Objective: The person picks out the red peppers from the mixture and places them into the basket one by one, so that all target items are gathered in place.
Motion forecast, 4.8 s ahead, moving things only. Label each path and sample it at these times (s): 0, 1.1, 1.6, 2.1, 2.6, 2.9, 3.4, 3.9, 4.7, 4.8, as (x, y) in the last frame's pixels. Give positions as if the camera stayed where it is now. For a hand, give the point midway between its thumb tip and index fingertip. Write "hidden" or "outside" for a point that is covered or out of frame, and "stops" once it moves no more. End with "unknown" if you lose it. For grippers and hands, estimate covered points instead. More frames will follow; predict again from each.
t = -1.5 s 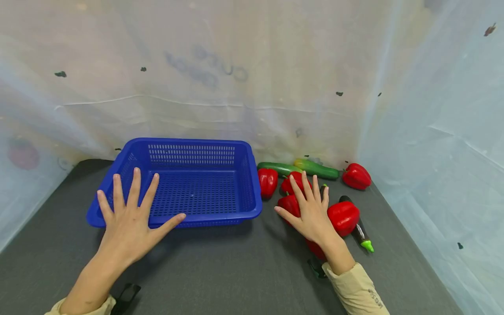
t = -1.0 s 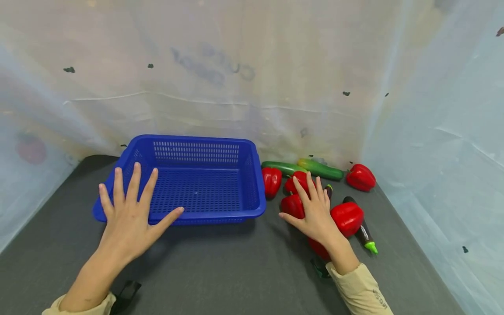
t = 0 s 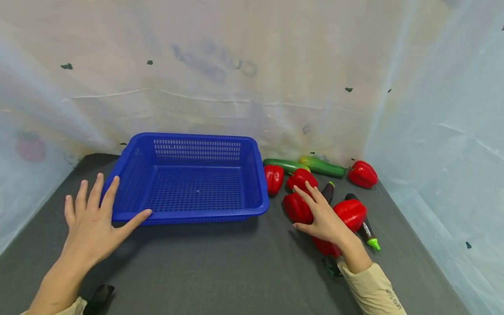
red bell pepper: (297, 208) (296, 208) (294, 204) (293, 195) (288, 182) (281, 174) (267, 163) (252, 160) (218, 149) (216, 148)
right hand: (291, 208) (293, 211) (290, 207) (289, 198) (286, 185) (279, 177) (264, 168) (249, 164) (212, 152) (209, 150)

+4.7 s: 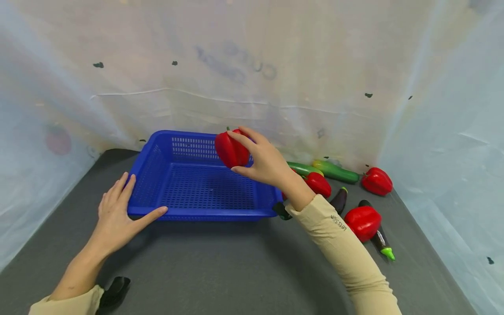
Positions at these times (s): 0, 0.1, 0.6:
red bell pepper: (232, 149) (230, 148) (218, 147)
right hand: (227, 151) (224, 150) (211, 148)

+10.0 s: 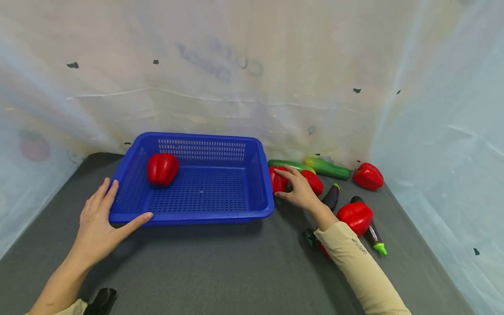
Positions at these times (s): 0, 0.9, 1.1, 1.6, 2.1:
red bell pepper: (278, 180) (283, 170) (285, 165) (285, 153) (275, 143)
right hand: (273, 182) (280, 172) (282, 167) (282, 155) (273, 145)

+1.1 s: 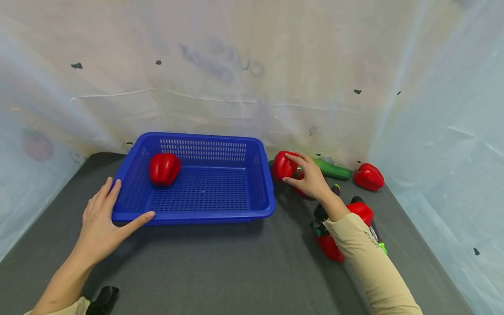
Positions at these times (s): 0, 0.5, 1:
red bell pepper: (286, 165) (286, 153) (276, 143)
right hand: (283, 167) (283, 155) (274, 145)

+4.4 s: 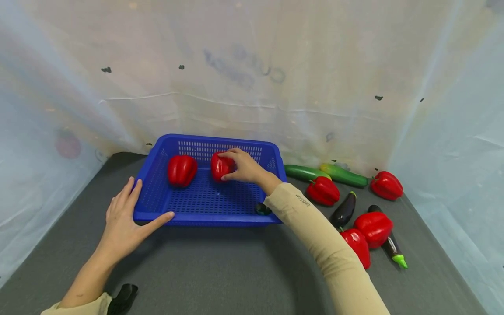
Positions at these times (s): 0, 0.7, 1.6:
right hand: (216, 167) (217, 168) (222, 151)

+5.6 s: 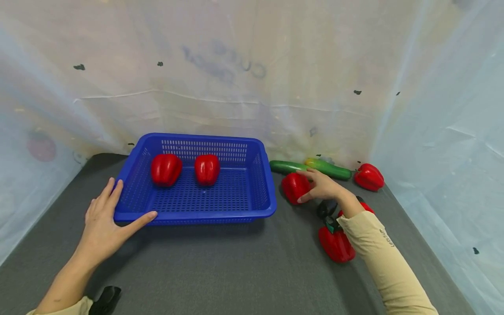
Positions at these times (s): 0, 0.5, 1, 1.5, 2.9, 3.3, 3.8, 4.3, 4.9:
red bell pepper: (297, 187) (292, 187) (288, 187) (287, 186) (284, 159) (280, 153) (269, 149) (253, 146) (243, 147)
right hand: (295, 185) (291, 186) (288, 185) (283, 186) (282, 161) (277, 153) (266, 149) (251, 146) (239, 146)

